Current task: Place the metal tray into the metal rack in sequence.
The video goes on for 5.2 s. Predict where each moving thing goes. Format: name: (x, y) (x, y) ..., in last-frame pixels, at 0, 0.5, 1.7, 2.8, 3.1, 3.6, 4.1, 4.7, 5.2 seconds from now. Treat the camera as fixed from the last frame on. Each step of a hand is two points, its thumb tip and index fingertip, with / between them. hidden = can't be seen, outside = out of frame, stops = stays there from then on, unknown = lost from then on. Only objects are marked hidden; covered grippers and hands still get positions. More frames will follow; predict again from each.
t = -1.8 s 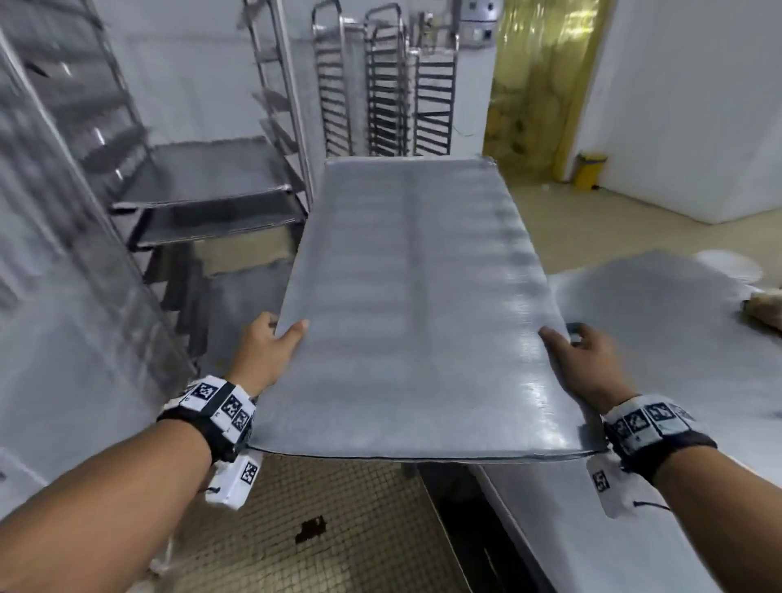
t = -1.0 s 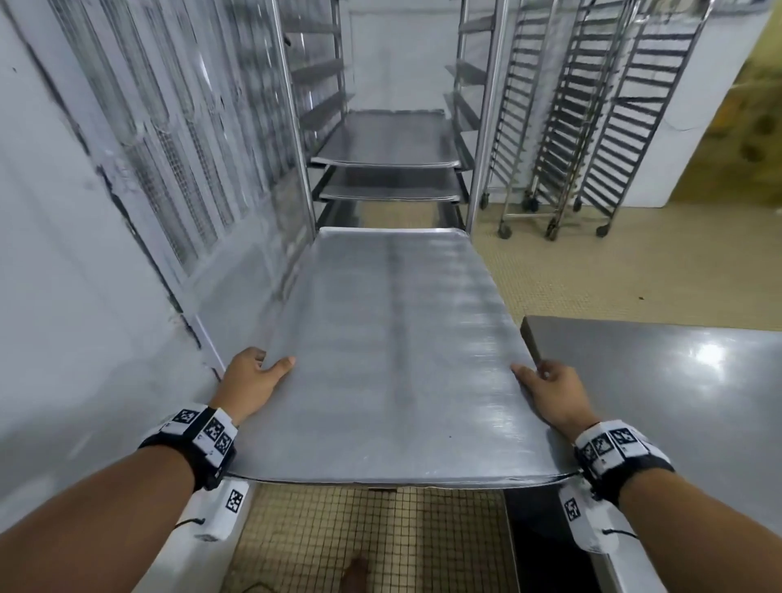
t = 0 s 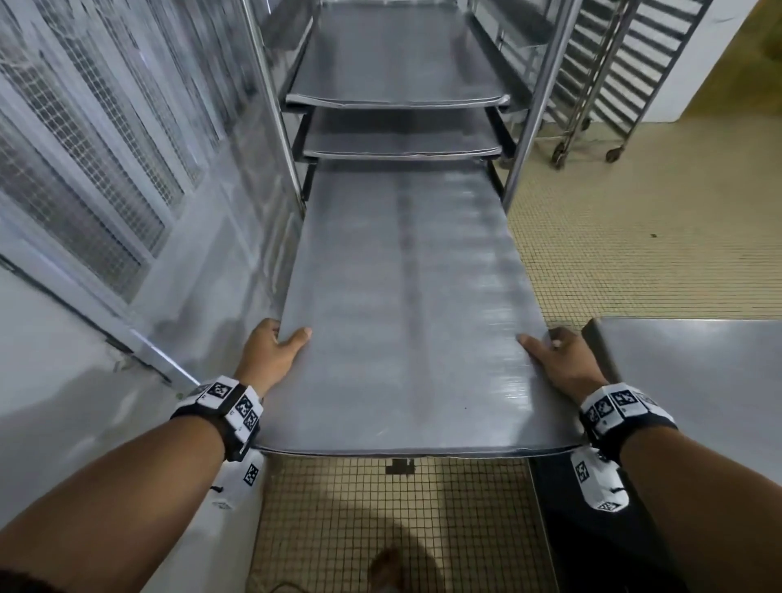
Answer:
large flat metal tray: (409, 291) (406, 250) (402, 200) (400, 187) (405, 176) (411, 175) (404, 177) (400, 174) (398, 162)
tall steel tray rack with wide rails: (401, 104) (401, 104) (401, 104) (401, 104) (401, 104) (401, 104) (401, 104) (401, 104) (400, 9)
left hand: (309, 329)/(292, 339) (318, 282)/(302, 293) (331, 239)/(304, 219) (372, 272)/(366, 254) (379, 245)/(371, 230) (383, 213)/(374, 202) (371, 199)/(364, 194) (328, 187)/(318, 199) outside
right hand: (516, 332)/(536, 343) (496, 284)/(519, 295) (480, 236)/(500, 234) (427, 269)/(438, 249) (431, 241)/(440, 224) (432, 211)/(439, 197) (424, 199)/(426, 190) (464, 192)/(472, 196) outside

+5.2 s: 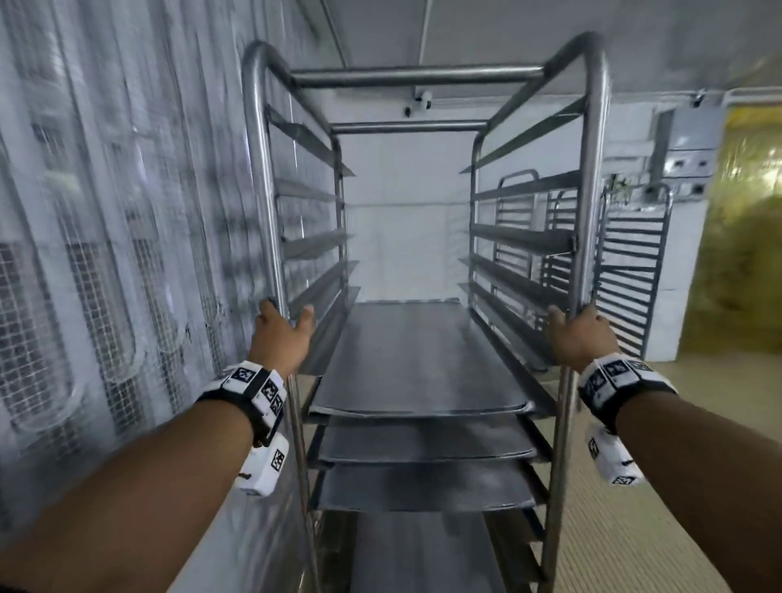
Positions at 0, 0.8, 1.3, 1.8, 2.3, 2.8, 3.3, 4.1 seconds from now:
large flat metal tray: (425, 487) (436, 469) (425, 448) (425, 420) (437, 399) (433, 374) (422, 350) (444, 332)
tall steel tray rack with wide rails: (422, 348) (424, 340) (417, 334) (417, 321) (426, 313) (424, 302) (420, 289) (435, 280)
left hand: (309, 308)/(270, 303) (292, 295)/(262, 287) (291, 291)/(273, 302) (306, 285)/(291, 295) (331, 281)/(318, 289) (335, 274)/(323, 281) (344, 263)/(336, 269) (371, 258)/(364, 265)
right hand: (552, 311)/(588, 317) (563, 294)/(578, 301) (548, 288)/(562, 307) (543, 282)/(554, 301) (544, 277)/(551, 291) (520, 271)/(528, 283) (508, 266)/(515, 276) (513, 256)/(519, 264)

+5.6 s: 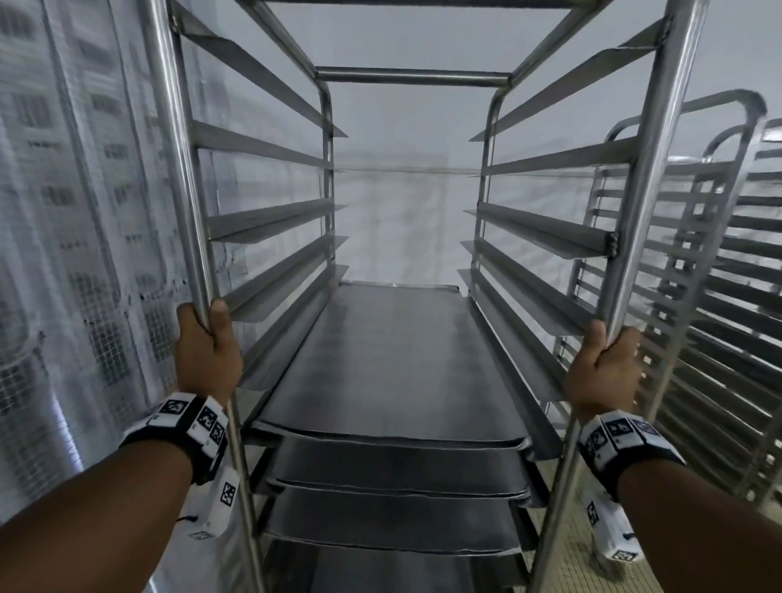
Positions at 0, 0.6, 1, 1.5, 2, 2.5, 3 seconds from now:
large flat metal tray: (393, 521) (391, 388) (386, 355) (390, 333) (391, 320) stops
tall steel tray rack with wide rails: (396, 352) (395, 289) (392, 275) (396, 265) stops
left hand: (212, 304)/(211, 319) (273, 260)/(270, 274) (290, 248)/(287, 259) (306, 238)/(302, 251) (315, 235)/(313, 246) stops
right hand: (608, 325)/(609, 347) (531, 278)/(537, 293) (509, 264)/(517, 279) (495, 255)/(502, 268) (489, 248)/(495, 259) stops

